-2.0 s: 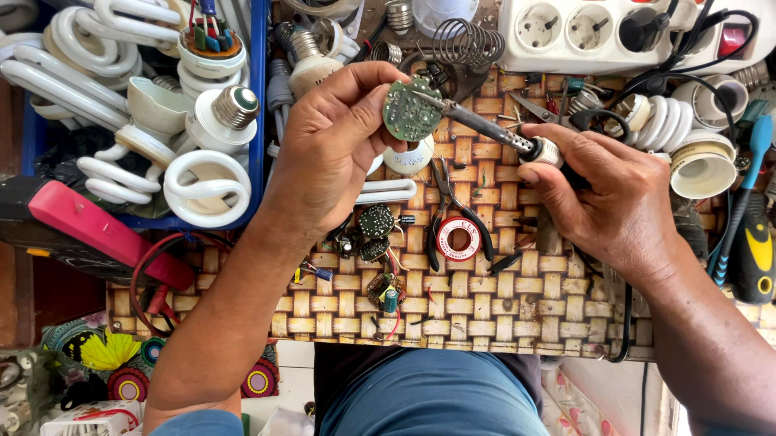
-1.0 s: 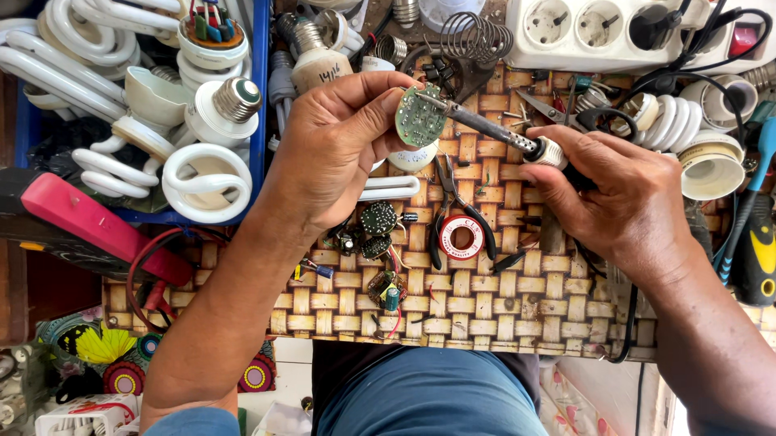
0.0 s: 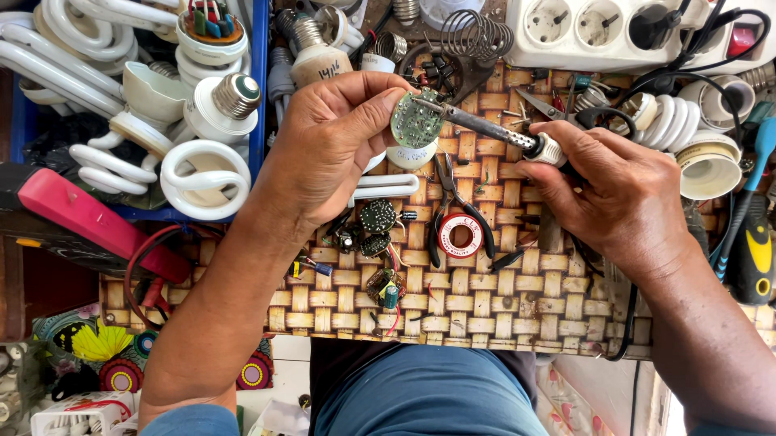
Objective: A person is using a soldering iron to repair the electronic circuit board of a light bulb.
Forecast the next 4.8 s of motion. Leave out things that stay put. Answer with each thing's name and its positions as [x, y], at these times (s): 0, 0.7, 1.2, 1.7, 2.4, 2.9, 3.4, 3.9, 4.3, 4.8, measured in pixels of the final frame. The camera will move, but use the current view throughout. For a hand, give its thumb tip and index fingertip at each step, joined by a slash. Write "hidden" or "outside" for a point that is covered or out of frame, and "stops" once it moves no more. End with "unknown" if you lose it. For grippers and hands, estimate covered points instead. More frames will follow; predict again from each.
right hand: [523, 166]/[541, 129] [524, 168]/[537, 130] [525, 162]/[534, 132] [524, 162]/[531, 130] [523, 160]/[530, 129] [523, 161]/[526, 131] [524, 160]/[531, 128] [525, 161]/[532, 131] [526, 163]/[528, 130] [524, 161]/[525, 126]

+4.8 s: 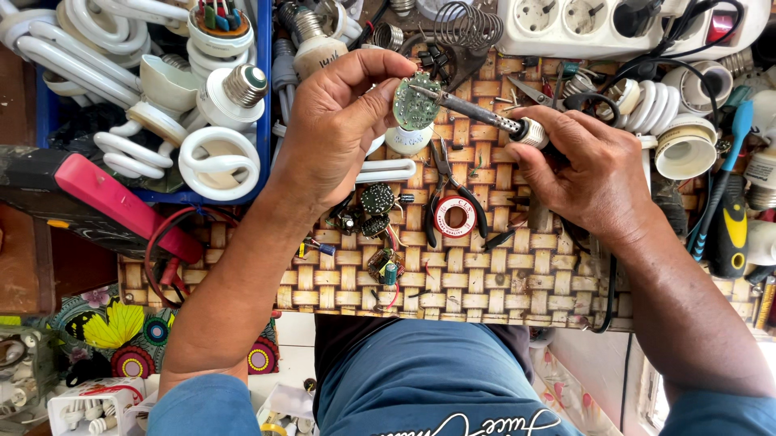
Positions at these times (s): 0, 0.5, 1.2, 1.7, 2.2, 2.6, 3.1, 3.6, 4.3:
round green circuit board: [416, 103] [417, 102] [415, 100] [413, 99] [414, 93] [420, 90] [418, 86] [409, 96] [407, 109]

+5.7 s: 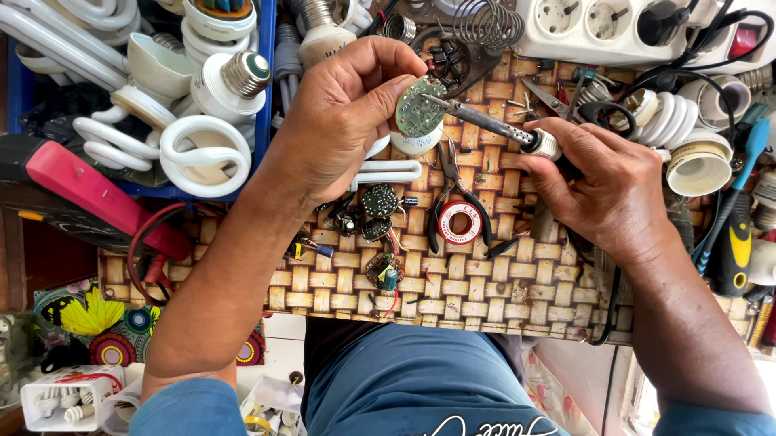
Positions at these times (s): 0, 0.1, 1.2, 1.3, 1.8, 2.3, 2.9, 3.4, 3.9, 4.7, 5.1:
round green circuit board: [420, 108] [420, 108] [436, 102] [451, 116] [482, 156] [529, 117] [530, 134] [520, 163] [518, 156] [493, 165] [503, 179]
soldering iron: [541, 144] [541, 144] [551, 143] [555, 140] [508, 155] [566, 108] [558, 124] [540, 145] [544, 134] [560, 140] [568, 131]
left hand: [412, 83]/[422, 79] [412, 83]/[421, 74] [420, 86]/[426, 58] [433, 101]/[436, 76] [467, 147]/[469, 132] [431, 69]/[426, 73] [483, 164]/[483, 113] [497, 184]/[508, 157] [509, 199]/[508, 141] [506, 188]/[493, 147] [505, 219]/[501, 161]
right hand: [522, 160]/[534, 125] [522, 159]/[534, 124] [524, 155]/[538, 121] [507, 159]/[541, 114] [461, 172]/[475, 121] [510, 139]/[552, 92] [533, 157]/[527, 107] [542, 175]/[503, 138] [528, 155]/[509, 125] [523, 157]/[540, 121] [530, 146]/[533, 121]

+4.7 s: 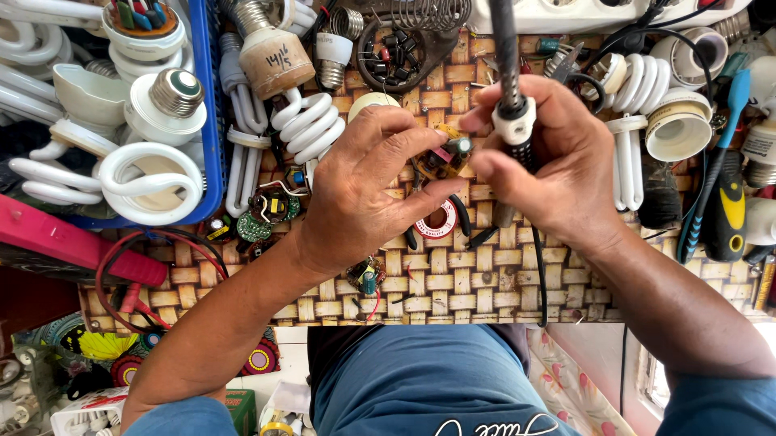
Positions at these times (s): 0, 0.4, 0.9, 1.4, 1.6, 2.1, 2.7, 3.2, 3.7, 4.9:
round green circuit board: [446, 155] [457, 169] [452, 148] [449, 151] [454, 144] [435, 139] [380, 93] [383, 102] stops
soldering iron: [514, 120] [521, 109] [518, 115] [514, 122] [525, 112] [510, 99] [553, 99] [545, 101] [540, 110] [557, 101]
left hand: [463, 177]/[442, 136] [465, 210]/[452, 150] [437, 178]/[431, 122] [447, 177]/[428, 147] [444, 169]/[434, 126] [425, 145]/[425, 120] [371, 93]/[376, 67] [371, 99]/[373, 99] [376, 99]/[383, 76] [374, 98]/[384, 78]
right hand: [479, 142]/[491, 102] [482, 130]/[485, 103] [478, 154]/[483, 96] [474, 151]/[478, 105] [481, 142]/[482, 98] [480, 128]/[487, 74] [522, 109]/[542, 67] [515, 117]/[530, 77] [510, 123]/[530, 88] [528, 110]/[543, 81]

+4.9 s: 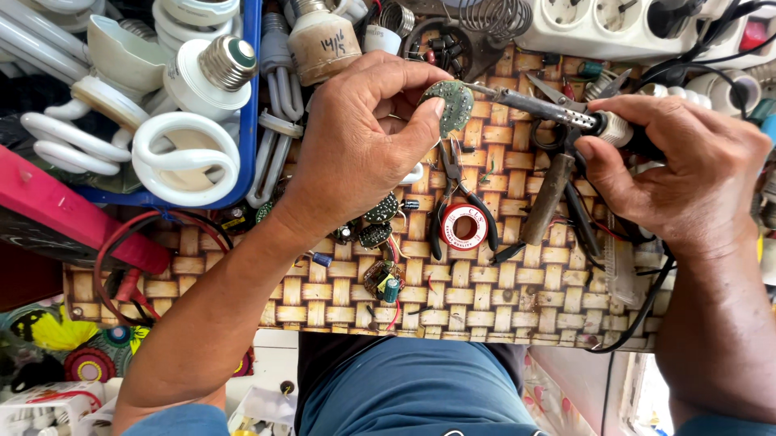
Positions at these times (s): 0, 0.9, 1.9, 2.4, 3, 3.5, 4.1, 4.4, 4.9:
round green circuit board: [449, 107] [450, 106] [451, 97] [453, 97] [460, 94] [464, 80] [459, 65] [456, 70] [456, 80]
soldering iron: [611, 127] [596, 131] [593, 135] [592, 138] [590, 133] [586, 131] [585, 130] stops
left hand: [438, 102]/[451, 83] [444, 110]/[451, 79] [437, 89]/[442, 68] [436, 94]/[438, 67] [447, 100]/[445, 67] [448, 103]/[441, 65] [448, 105]/[439, 58] [443, 101]/[435, 61] [441, 101]/[434, 68]
right hand: [581, 133]/[598, 106] [564, 136]/[585, 107] [557, 137]/[600, 108] [558, 144]/[592, 104] [556, 150]/[585, 108] [555, 149]/[580, 108] stops

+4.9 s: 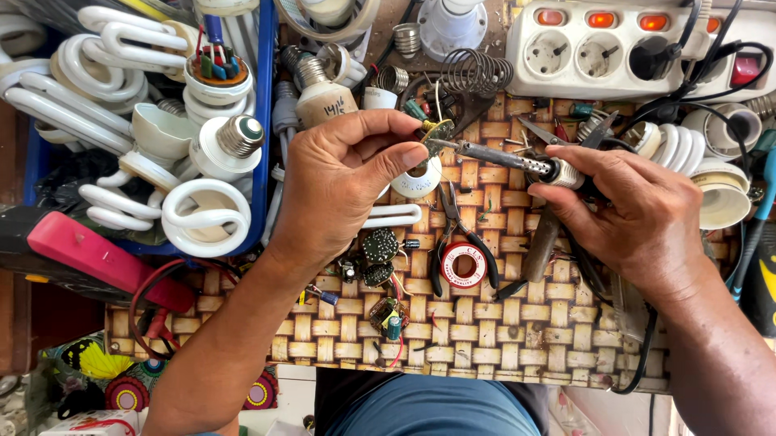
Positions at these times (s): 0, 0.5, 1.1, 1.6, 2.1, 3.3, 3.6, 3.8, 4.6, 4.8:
round green circuit board: [435, 137] [439, 148] [438, 149] [434, 155] [436, 145] [434, 148] stops
soldering iron: [561, 173] [564, 179] [566, 178] [564, 183] [550, 196] [557, 189] stops
left hand: [423, 155]/[415, 127] [423, 154]/[420, 128] [423, 151]/[423, 121] [414, 151]/[420, 126] [418, 151]/[416, 122] [410, 144]/[414, 127] [409, 146]/[413, 128] stops
right hand: [536, 187]/[555, 152] [540, 193]/[553, 159] [541, 193]/[555, 160] [536, 195]/[561, 156] [531, 216]/[541, 179] [528, 199]/[555, 160] stops

